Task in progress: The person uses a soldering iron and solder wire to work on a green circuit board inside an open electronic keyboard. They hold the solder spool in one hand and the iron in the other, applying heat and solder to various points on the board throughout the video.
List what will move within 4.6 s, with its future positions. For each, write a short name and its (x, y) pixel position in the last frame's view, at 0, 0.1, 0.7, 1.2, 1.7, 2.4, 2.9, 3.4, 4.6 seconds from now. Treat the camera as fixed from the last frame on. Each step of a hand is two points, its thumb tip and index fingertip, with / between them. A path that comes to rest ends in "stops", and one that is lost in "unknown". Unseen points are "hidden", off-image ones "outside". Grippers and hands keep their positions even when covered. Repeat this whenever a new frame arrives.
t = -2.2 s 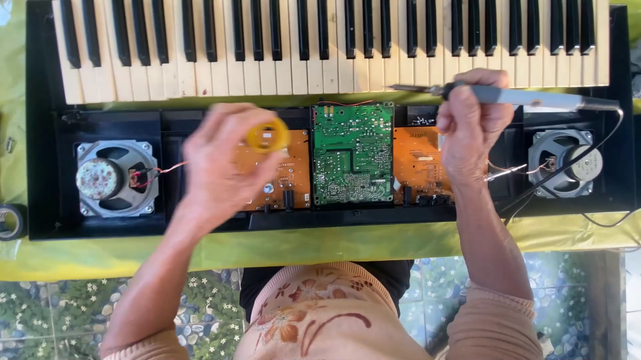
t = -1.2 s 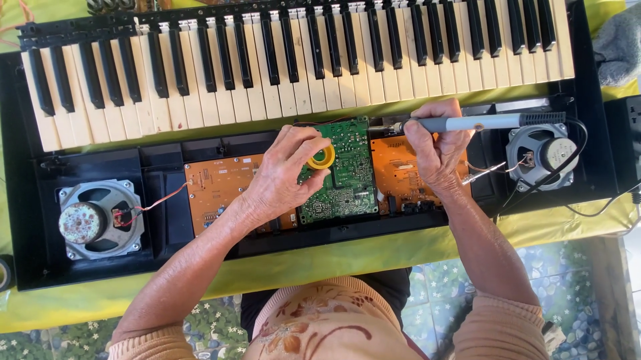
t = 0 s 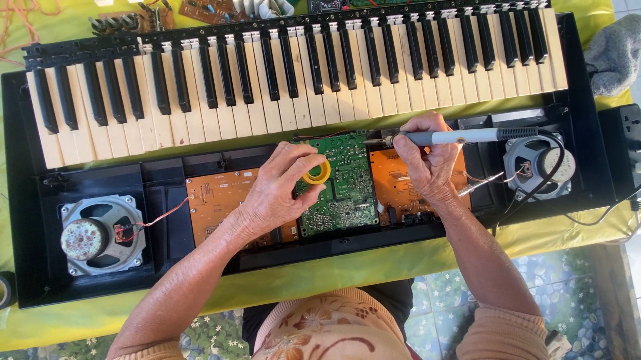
grey and white soldering iron: (451, 137) (451, 137) (449, 138) (443, 141) (436, 145) (429, 150) (423, 152) (416, 154) (416, 157)
yellow solder spool: (316, 170) (316, 170) (312, 170) (308, 170) (302, 168) (298, 169) (295, 168) (287, 165) (282, 169)
left hand: (319, 179)/(326, 159) (320, 179)/(325, 159) (316, 179)/(321, 158) (313, 179)/(317, 159) (306, 177)/(311, 158) (302, 179)/(307, 160) (300, 178)/(304, 158) (294, 176)/(296, 158) (291, 177)/(288, 160)
right hand: (392, 135)/(399, 132) (395, 135)/(403, 132) (396, 137)/(403, 132) (389, 139)/(397, 132) (384, 143)/(391, 136) (377, 148)/(383, 140) (370, 150)/(378, 139) (362, 154)/(371, 140) (364, 158)/(371, 141)

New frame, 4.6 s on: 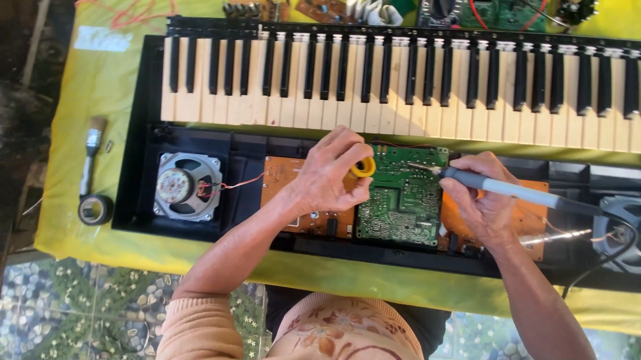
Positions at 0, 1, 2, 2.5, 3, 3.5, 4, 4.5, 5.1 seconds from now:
grey and white soldering iron: (501, 187) (503, 174) (498, 175) (501, 176) (506, 175) (501, 173) (506, 170) (503, 170) (495, 174)
right hand: (443, 175)/(454, 160) (455, 166)/(460, 160) (447, 168)/(453, 162) (446, 168)/(452, 163) (445, 159)/(453, 154) (445, 159)/(452, 154) (451, 155)/(457, 153) (448, 156)/(454, 154) (441, 161)/(448, 157)

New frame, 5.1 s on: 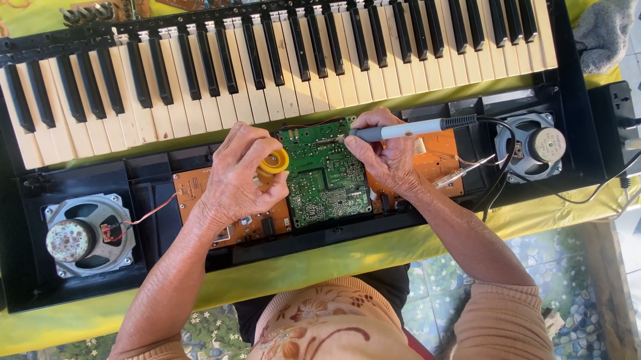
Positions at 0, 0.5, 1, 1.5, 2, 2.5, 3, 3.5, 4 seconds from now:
grey and white soldering iron: (397, 131) (386, 132) (380, 135) (436, 116) (436, 121) (430, 122) (423, 125) (431, 123) (422, 126)
yellow solder spool: (272, 160) (259, 151) (255, 150) (282, 164) (304, 164) stops
left hand: (279, 169)/(280, 151) (268, 160)/(266, 141) (264, 158)/(264, 141) (293, 174)/(294, 154) (315, 174)/(313, 152) stops
right hand: (346, 132)/(352, 126) (337, 138)/(346, 122) (331, 140)/(339, 123) (387, 111)/(391, 104) (384, 118)/(391, 111) (378, 123)/(387, 118) (375, 126)/(382, 120) (379, 128)/(386, 124) (373, 129)/(380, 123)

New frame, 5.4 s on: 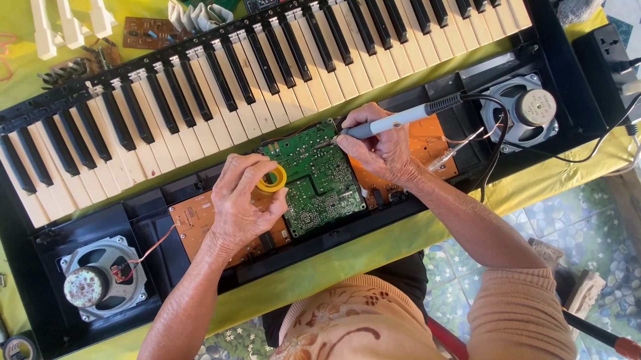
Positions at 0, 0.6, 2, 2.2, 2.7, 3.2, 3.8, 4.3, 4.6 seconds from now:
grey and white soldering iron: (388, 123) (386, 125) (375, 132) (375, 133) (376, 133) (391, 123) (383, 131) stops
yellow solder spool: (269, 177) (266, 177) (257, 176) (256, 176) (258, 174) stops
left hand: (282, 183)/(277, 166) (279, 183)/(273, 167) (270, 182)/(265, 167) (270, 182)/(264, 167) (268, 181)/(263, 166) (265, 177)/(255, 159) (268, 178)/(252, 164) (267, 177)/(256, 170) (268, 177)/(258, 170)
right hand: (340, 132)/(344, 124) (340, 134)/(344, 126) (329, 145)/(334, 134) (326, 147)/(332, 134) (328, 145)/(333, 132) (341, 137)/(347, 123) (338, 146)/(344, 128) stops

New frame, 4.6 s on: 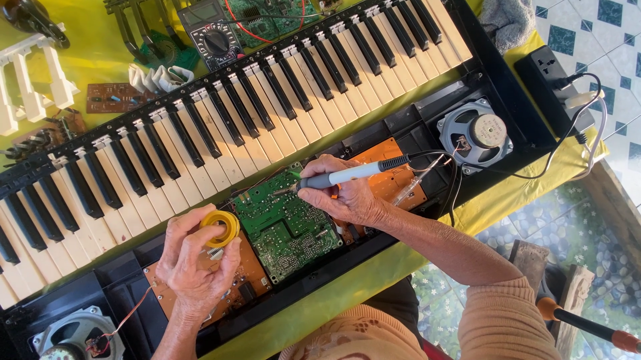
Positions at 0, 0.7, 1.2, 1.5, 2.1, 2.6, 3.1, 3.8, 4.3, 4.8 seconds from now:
left hand: (232, 235)/(222, 229) (232, 235)/(224, 229) (235, 233)/(226, 228) (237, 234)/(225, 230) (239, 236)/(229, 230) (241, 234)/(231, 230) (242, 233)/(236, 233) stops

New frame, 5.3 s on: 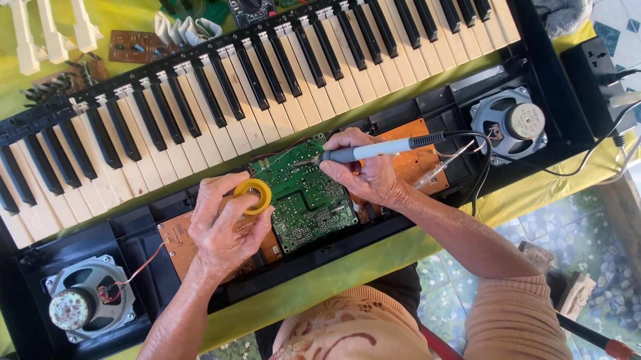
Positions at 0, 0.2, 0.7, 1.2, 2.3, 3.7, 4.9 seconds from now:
grey and white soldering iron: (368, 151) (373, 148) (392, 134) (384, 138) (381, 138) (387, 135) (388, 134)
yellow solder spool: (252, 197) (248, 197) (261, 200) (270, 193) (266, 191) (269, 195) (271, 196)
left hand: (267, 200)/(258, 200) (263, 201)/(255, 201) (273, 202)/(266, 204) (281, 200)/(273, 199) (280, 199)/(271, 198) (282, 200)/(275, 200) (284, 201)/(276, 200)
right hand: (320, 158)/(325, 145) (324, 152)/(331, 140) (341, 135)/(345, 129) (328, 142)/(335, 136) (331, 145)/(338, 137) (335, 139)/(342, 134) (335, 140)/(342, 135)

